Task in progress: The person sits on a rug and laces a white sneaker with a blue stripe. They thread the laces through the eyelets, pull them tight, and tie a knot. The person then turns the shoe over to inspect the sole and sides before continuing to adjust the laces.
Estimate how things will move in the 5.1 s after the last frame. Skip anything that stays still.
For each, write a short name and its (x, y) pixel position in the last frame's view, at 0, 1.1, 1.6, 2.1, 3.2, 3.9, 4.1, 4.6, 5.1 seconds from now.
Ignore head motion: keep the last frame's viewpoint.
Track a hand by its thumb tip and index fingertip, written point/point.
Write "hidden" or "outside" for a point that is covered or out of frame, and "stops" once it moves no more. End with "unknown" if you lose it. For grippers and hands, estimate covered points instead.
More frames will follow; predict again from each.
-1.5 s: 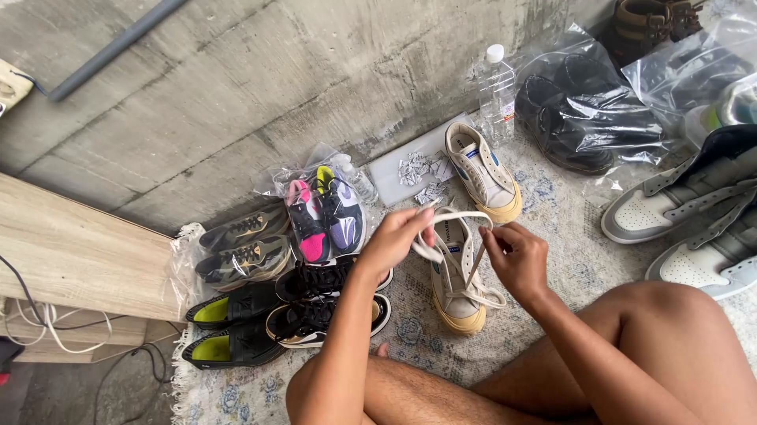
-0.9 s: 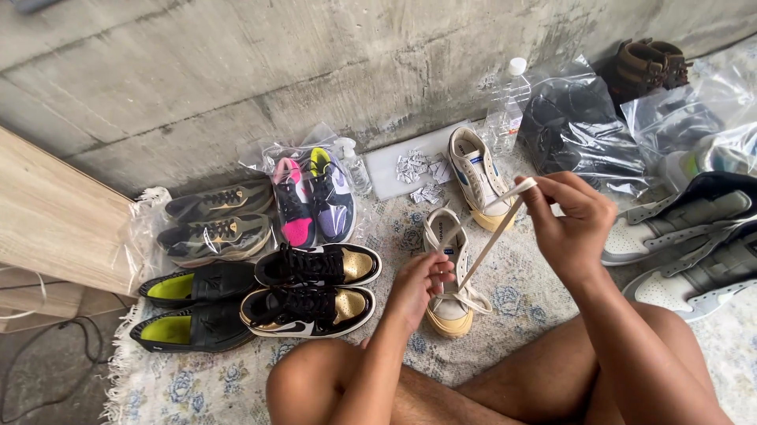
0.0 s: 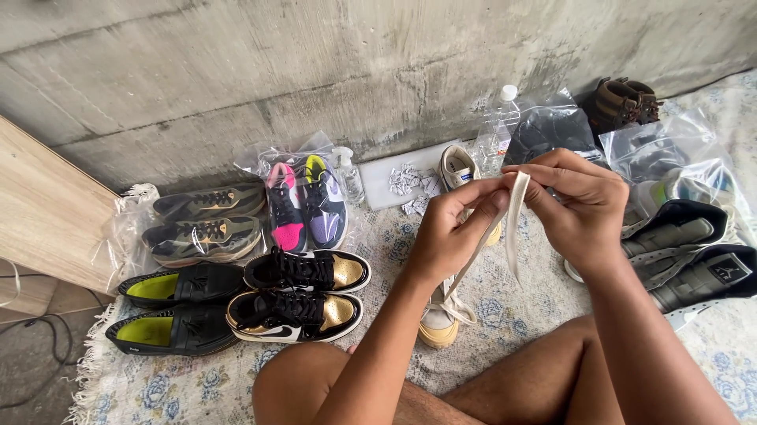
white sneaker with blue stripe: (441, 309) (437, 285) (434, 279) (436, 284) (412, 295) (426, 286) stops
white flat shoelace: (506, 213) (499, 240) (570, 239) (552, 262) (418, 259) (436, 250) (425, 240) (415, 238) (425, 257)
left hand: (500, 204)/(512, 189) (445, 287)/(444, 294) (450, 306)/(442, 309) (433, 284)/(432, 286) (399, 255)/(398, 241) (429, 300)/(428, 305) (429, 298)/(427, 304) (431, 298)/(430, 302) (425, 300)/(425, 304)
right hand: (513, 183)/(512, 170) (557, 181)/(558, 195) (705, 174)/(726, 186) unknown

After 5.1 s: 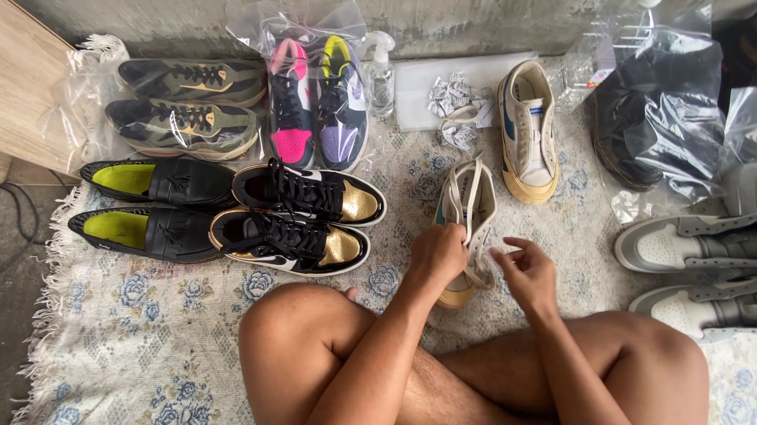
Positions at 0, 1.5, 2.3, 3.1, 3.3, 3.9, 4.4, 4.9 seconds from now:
white sneaker with blue stripe: (464, 229) (473, 233) (493, 235) (473, 232) stops
white flat shoelace: (473, 201) (473, 249) (482, 273) (477, 264) (477, 262) (482, 263) (480, 264) (475, 221)
left hand: (463, 250)/(460, 253) (475, 272)/(468, 262) (483, 298)/(471, 290) (473, 254)/(468, 252) (480, 258)/(471, 257) (477, 257)/(469, 257) (469, 244)/(464, 245) (471, 245)/(467, 235)
right hand: (492, 252)/(505, 241) (497, 269)/(497, 272) (496, 272)/(512, 289) (497, 269)/(490, 261) (492, 264)/(488, 264) (525, 281)/(522, 286) (524, 271)/(529, 267) (494, 261)/(494, 261)

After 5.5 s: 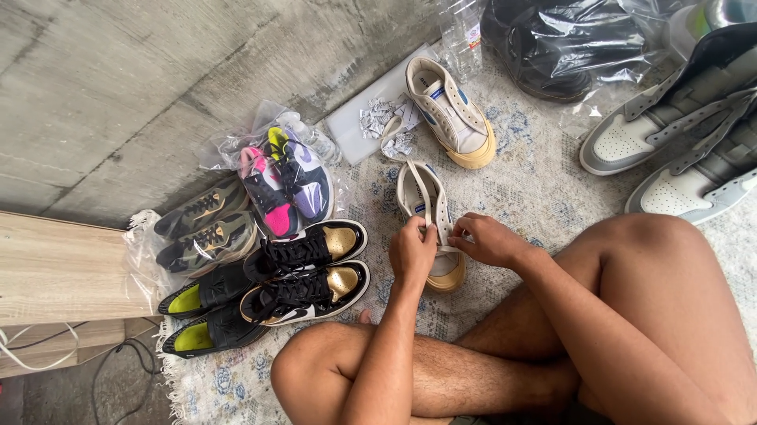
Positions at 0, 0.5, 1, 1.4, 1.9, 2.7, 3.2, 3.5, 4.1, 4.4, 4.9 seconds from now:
white flat shoelace: (427, 213) (400, 232) (422, 246) (391, 240) (463, 243) (480, 227) (512, 202) (491, 235) (480, 208) (452, 216) (370, 222)
left hand: (433, 228)/(428, 229) (360, 210)/(370, 210) (412, 234)/(402, 233) (448, 247)/(445, 250) (445, 245)/(441, 249) (444, 248)/(439, 252) (438, 243)/(439, 241) (443, 253)/(435, 242) (441, 246)/(444, 235) (442, 258)/(441, 251) (410, 241)/(413, 232)
right hand: (456, 244)/(461, 243) (457, 244)/(461, 245) (455, 245)/(459, 246) (457, 242)/(462, 245) (509, 228)/(509, 230) (566, 167)/(548, 181) (548, 138)/(539, 133) (568, 150)/(562, 146) (560, 144)/(594, 126) (489, 104)/(499, 72) (417, 218)/(409, 213)

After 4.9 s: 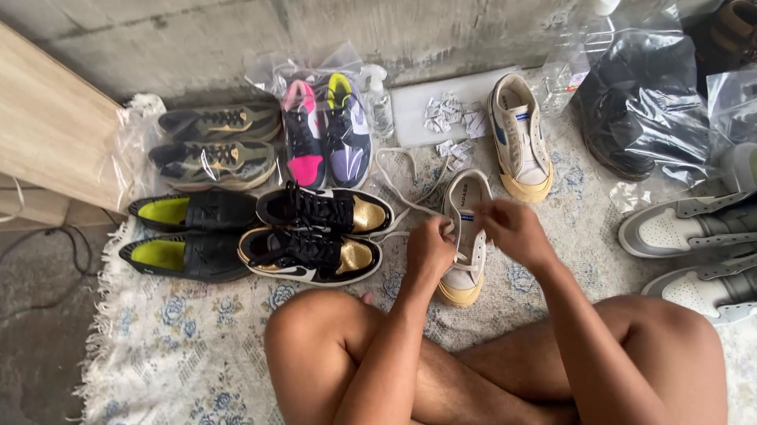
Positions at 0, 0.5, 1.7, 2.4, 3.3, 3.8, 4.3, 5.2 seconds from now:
white flat shoelace: (414, 205) (428, 213) (460, 244) (461, 246) (491, 240) (491, 231) (502, 217) (516, 262)
left hand: (448, 239)/(452, 231) (485, 245)/(479, 202) (427, 201)/(404, 173) (443, 203)/(410, 166) (488, 239)/(492, 208) (468, 229)/(471, 190) (423, 207)/(416, 186) (454, 269)/(454, 262)
right hand: (479, 221)/(470, 213) (464, 268)/(464, 271) (499, 269)/(487, 285) (500, 292)/(497, 270) (490, 261)/(492, 257) (515, 267)/(515, 264) (612, 238)/(602, 250) (624, 228)/(612, 239)

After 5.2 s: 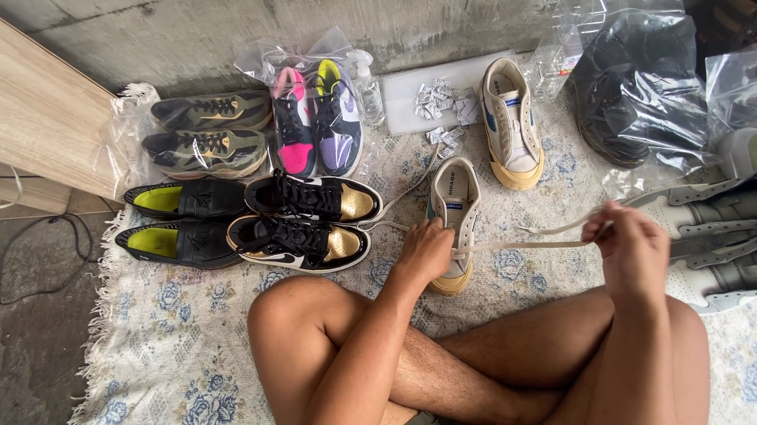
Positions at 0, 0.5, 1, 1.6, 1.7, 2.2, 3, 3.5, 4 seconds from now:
white sneaker with blue stripe: (452, 224) (455, 221) (461, 217) (464, 220) stops
white flat shoelace: (503, 246) (509, 245) (507, 229) (556, 223) (564, 225) (542, 232) (467, 250) (496, 222) (497, 223)
left hand: (442, 253)/(443, 247) (468, 228)/(460, 233) (474, 254)/(470, 258) (470, 249)/(465, 243) (468, 247)/(463, 249) (467, 239)/(463, 248) (403, 199)/(367, 171) (457, 250)/(442, 241) (454, 252)/(447, 249)
right hand: (610, 209)/(598, 221) (462, 254)/(467, 242) (542, 208)/(533, 229) (678, 186)/(635, 199) (700, 188)/(663, 201) (643, 198)/(630, 191) (531, 244)/(542, 221) (467, 244)/(487, 249) (467, 248)/(480, 243)

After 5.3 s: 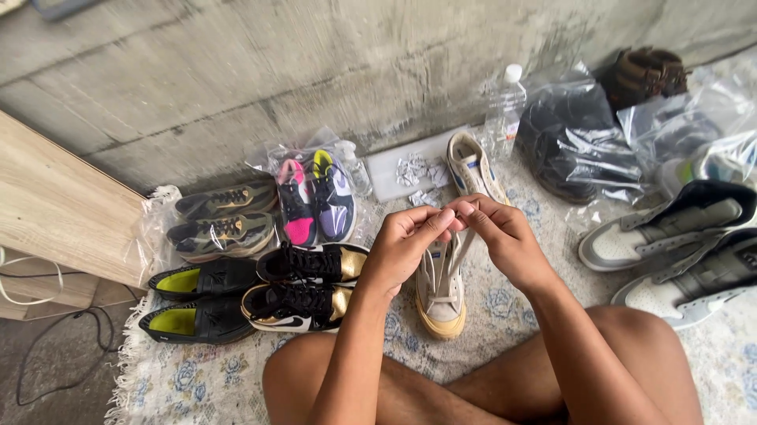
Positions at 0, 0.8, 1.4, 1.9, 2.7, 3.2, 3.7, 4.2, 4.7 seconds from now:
white flat shoelace: (455, 257) (428, 217) (433, 223) (429, 224) (438, 197) (446, 168) (437, 187) (420, 229) (427, 225)
left hand: (454, 209)/(458, 229) (427, 96)/(442, 104) (396, 86)/(420, 74) (420, 64)/outside (453, 28)/outside (427, 52)/(416, 22) (425, 69)/(414, 50) (389, 113)/(382, 93) (383, 115)/(373, 96)
right hand: (465, 206)/(457, 234) (473, 91)/(447, 128) (533, 54)/(462, 62) (482, 57)/outside (433, 143)/(431, 102) (429, 276)/(427, 283) (429, 317)/(430, 324) (484, 323)/(459, 342) (476, 346)/(462, 362)

